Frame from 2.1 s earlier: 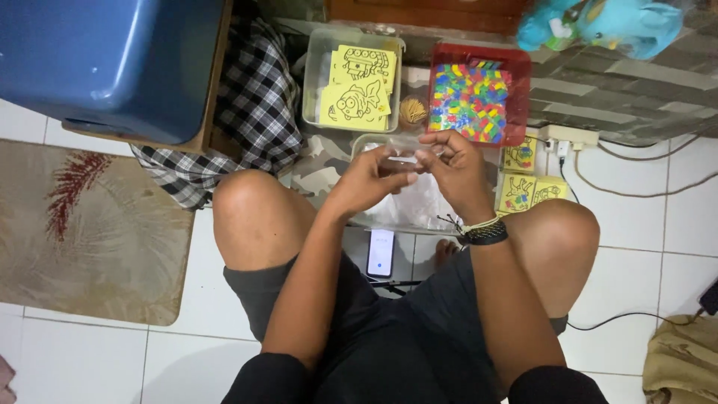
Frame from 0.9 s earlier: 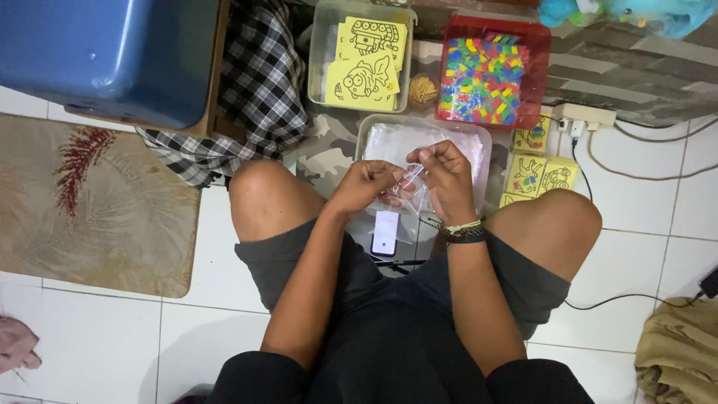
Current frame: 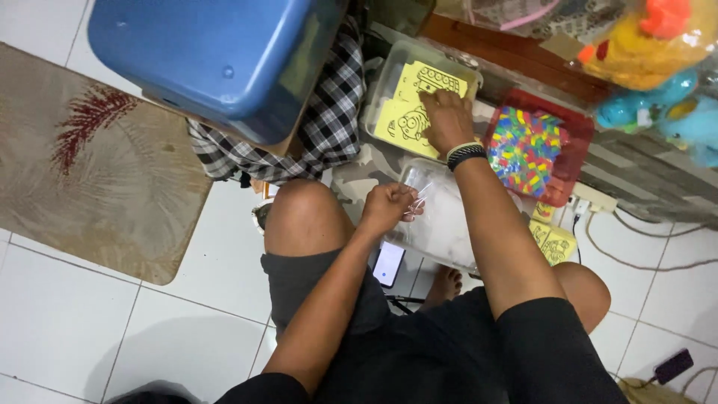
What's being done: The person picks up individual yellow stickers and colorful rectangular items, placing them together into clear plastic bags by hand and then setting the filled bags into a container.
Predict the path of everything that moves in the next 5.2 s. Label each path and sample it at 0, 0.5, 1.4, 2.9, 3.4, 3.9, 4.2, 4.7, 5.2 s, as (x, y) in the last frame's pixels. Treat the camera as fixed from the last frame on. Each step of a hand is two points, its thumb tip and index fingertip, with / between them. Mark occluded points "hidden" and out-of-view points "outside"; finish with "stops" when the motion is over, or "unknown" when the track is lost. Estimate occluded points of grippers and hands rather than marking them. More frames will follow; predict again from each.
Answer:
yellow fish picture card: (406, 126) (489, 140) (507, 201) (527, 198) (507, 209) (558, 206) (568, 209) (487, 240) (486, 234)
clear plastic bag: (413, 213) (422, 213) (468, 264) (469, 267) (465, 262) (468, 264) (474, 262) (488, 264) (492, 269)
left hand: (416, 196)/(416, 195) (423, 197)/(424, 196) (468, 254)/(470, 247) (478, 259)/(484, 243) (468, 253)/(475, 241) (474, 260)/(480, 244) (475, 257)/(483, 243) (485, 233)/(501, 229) (501, 292)/(509, 230)
right hand: (427, 132)/(423, 96) (501, 150)/(514, 156) (535, 236)/(547, 223) (570, 235)/(617, 217) (552, 244)/(590, 216) (597, 248)/(647, 231) (605, 250)/(658, 239) (537, 262)/(520, 250) (522, 261)/(516, 259)

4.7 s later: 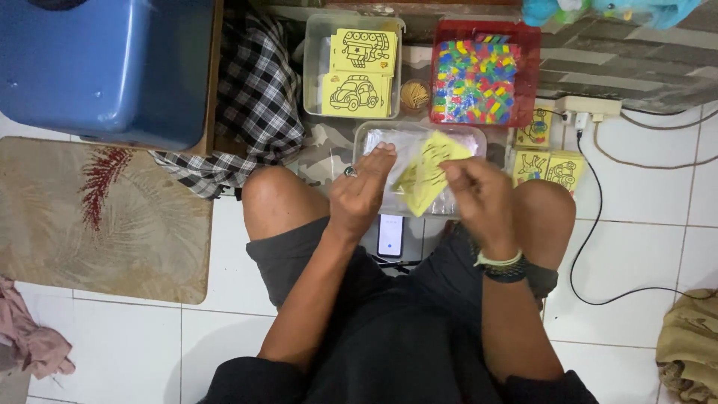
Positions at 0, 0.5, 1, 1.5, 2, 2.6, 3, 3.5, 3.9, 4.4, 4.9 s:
yellow fish picture card: (431, 171) (427, 166) (419, 168) (492, 130) (434, 155) (460, 137) (455, 139) (443, 160) (444, 154) (405, 187) (388, 211)
clear plastic bag: (398, 185) (401, 189) (403, 198) (394, 194) (396, 203) (398, 204) (403, 208) (401, 206) (401, 204) (399, 200) (388, 208)
left hand: (387, 157)/(398, 148) (420, 209)/(402, 146) (406, 209)/(405, 198) (396, 190)/(397, 185) (403, 200)/(407, 183) (401, 194)/(406, 181) (408, 205)/(416, 190) (403, 202)/(409, 185) (402, 196)/(408, 184) (401, 197)/(401, 191) (405, 190)/(408, 176)
right hand: (448, 170)/(439, 166) (436, 175)/(432, 175) (432, 178)/(429, 181) (512, 152)/(562, 112) (458, 165)/(482, 127) (496, 151)/(517, 126) (489, 152)/(506, 126) (479, 165)/(490, 136) (482, 157)/(491, 129) (434, 176)/(434, 169) (405, 201)/(410, 181)

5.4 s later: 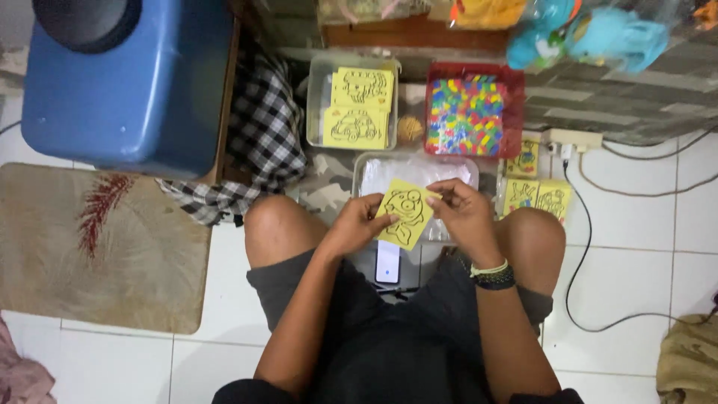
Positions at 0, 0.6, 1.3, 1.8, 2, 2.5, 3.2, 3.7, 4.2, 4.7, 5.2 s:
yellow fish picture card: (404, 213) (377, 211) (359, 186) (360, 186) (357, 184) (366, 185) (381, 206) (395, 211) (389, 214) (381, 205) (381, 203)
clear plastic bag: (404, 210) (379, 206) (359, 181) (360, 180) (359, 178) (368, 181) (385, 200) (397, 206) (392, 209) (384, 199) (383, 197)
thin wooden stick: hidden hidden hidden hidden (415, 124) (438, 133) (415, 177) (426, 186) hidden hidden hidden
left hand: (392, 221)/(395, 209) (372, 211)/(371, 200) (360, 187)/(352, 177) (361, 187)/(353, 178) (359, 185)/(351, 176) (367, 191)/(360, 178) (379, 212)/(377, 197) (391, 217)/(389, 199) (386, 218)/(382, 199) (382, 207)/(374, 192) (383, 205)/(376, 194)
right hand: (428, 200)/(429, 187) (423, 165)/(421, 158) (407, 135)/(408, 130) (412, 128)/(412, 126) (417, 122)/(413, 118) (439, 128)/(443, 124) (424, 173)/(431, 171) (438, 175)/(446, 171) (450, 164)/(448, 164) (461, 141)/(460, 129) (458, 132)/(456, 133)

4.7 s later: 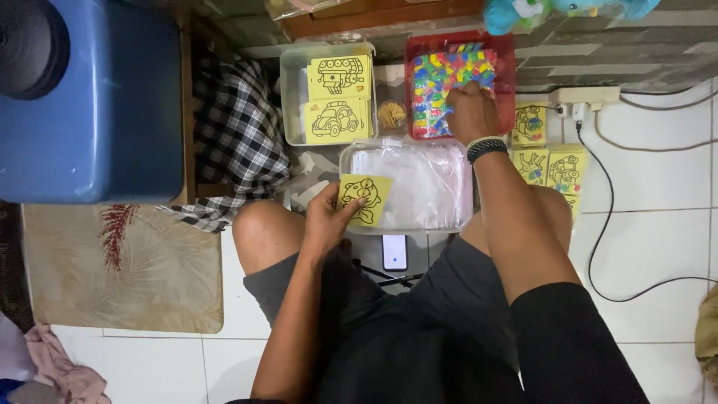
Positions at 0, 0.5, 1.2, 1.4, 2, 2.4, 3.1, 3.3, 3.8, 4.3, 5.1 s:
yellow fish picture card: (363, 200) (363, 198) (358, 198) (361, 193) (375, 200) (370, 207) (368, 201) (371, 192) (374, 188) stops
clear plastic bag: (366, 193) (364, 191) (360, 191) (363, 186) (379, 194) (372, 201) (370, 195) (371, 189) (374, 178) (383, 183) (378, 188)
strip of colorful sand packets: hidden hidden (447, 97) (464, 93) (404, 189) (377, 205) (377, 213) (379, 209) (383, 199) (394, 204) (385, 201)
left hand: (364, 202)/(356, 187) (365, 200)/(358, 189) (358, 201)/(351, 190) (360, 199)/(355, 185) (373, 210)/(372, 194) (365, 218)/(359, 198) (370, 207)/(363, 188) (372, 202)/(364, 177) (364, 172)/(360, 159) (363, 192)/(345, 145) (359, 185)/(361, 173)
right hand: (451, 117)/(448, 104) (447, 107)/(445, 108) (450, 89)/(442, 86) (470, 82)/(467, 72) (414, 176)/(411, 171) (385, 190)/(380, 187) (399, 182)/(398, 168) (398, 175)/(397, 172) (406, 166)/(404, 165) (422, 161)/(422, 155) (403, 183)/(403, 172)

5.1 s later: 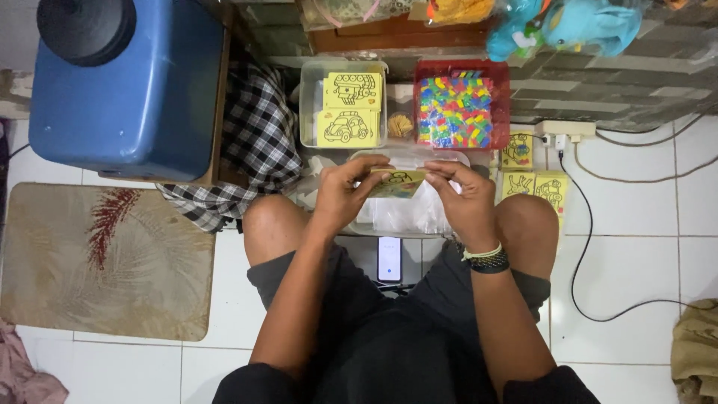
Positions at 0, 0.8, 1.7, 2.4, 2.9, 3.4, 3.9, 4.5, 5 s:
yellow fish picture card: (401, 182) (403, 180) (594, 152) (527, 186) (496, 180) (492, 181) (492, 181) (492, 181) hidden
clear plastic bag: (401, 180) (403, 180) (594, 152) (527, 186) (496, 180) (492, 181) (492, 181) (492, 181) hidden
strip of colorful sand packets: (408, 190) (415, 191) (573, 178) (514, 207) hidden hidden hidden hidden hidden
left hand: (386, 173)/(390, 160) (383, 176)/(381, 168) (397, 220)/(392, 192) (400, 219)/(404, 192) (400, 219)/(401, 192) (397, 218)/(399, 194) (398, 210)/(401, 203) (397, 204)/(396, 198) (392, 212)/(393, 205)
right hand: (424, 175)/(425, 165) (424, 173)/(429, 159) (594, 169)/(598, 163) (518, 192)/(520, 192) (497, 182)/(494, 182) (475, 211)/(473, 196) (471, 216)/(475, 202) (587, 182)/(586, 174) (420, 184)/(419, 184)

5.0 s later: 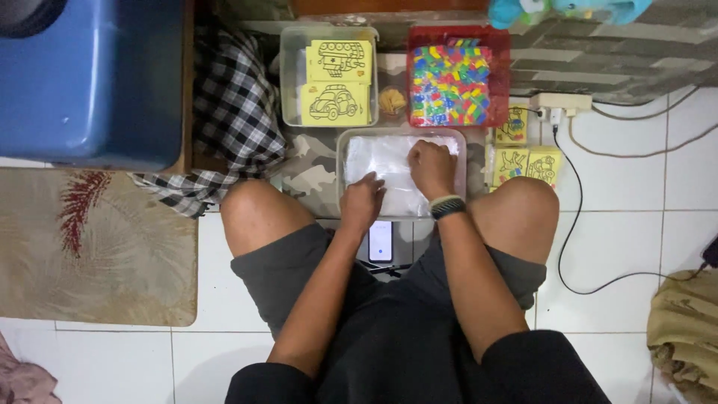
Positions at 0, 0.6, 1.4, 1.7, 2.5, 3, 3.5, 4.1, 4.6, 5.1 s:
clear plastic bag: (402, 168) (402, 163) (413, 176) (410, 179) (408, 181) (401, 179) (407, 195) (408, 192) (415, 164) (399, 183)
left hand: (383, 191)/(384, 184) (393, 186)/(382, 136) (379, 195)/(387, 173) (404, 202)/(411, 169) (401, 191)/(405, 179) (395, 164)/(393, 160) (402, 183)/(409, 176) (394, 181)/(396, 174) (421, 200)/(403, 144) (389, 184)/(397, 162)
right hand: (413, 162)/(411, 161) (423, 161)/(423, 141) (455, 141)/(448, 151) (425, 159)/(425, 162) (429, 164)/(428, 159) (412, 179)/(426, 145) (417, 177)/(418, 172) (407, 185)/(418, 151) (426, 161)/(437, 177) (401, 186)/(409, 155)

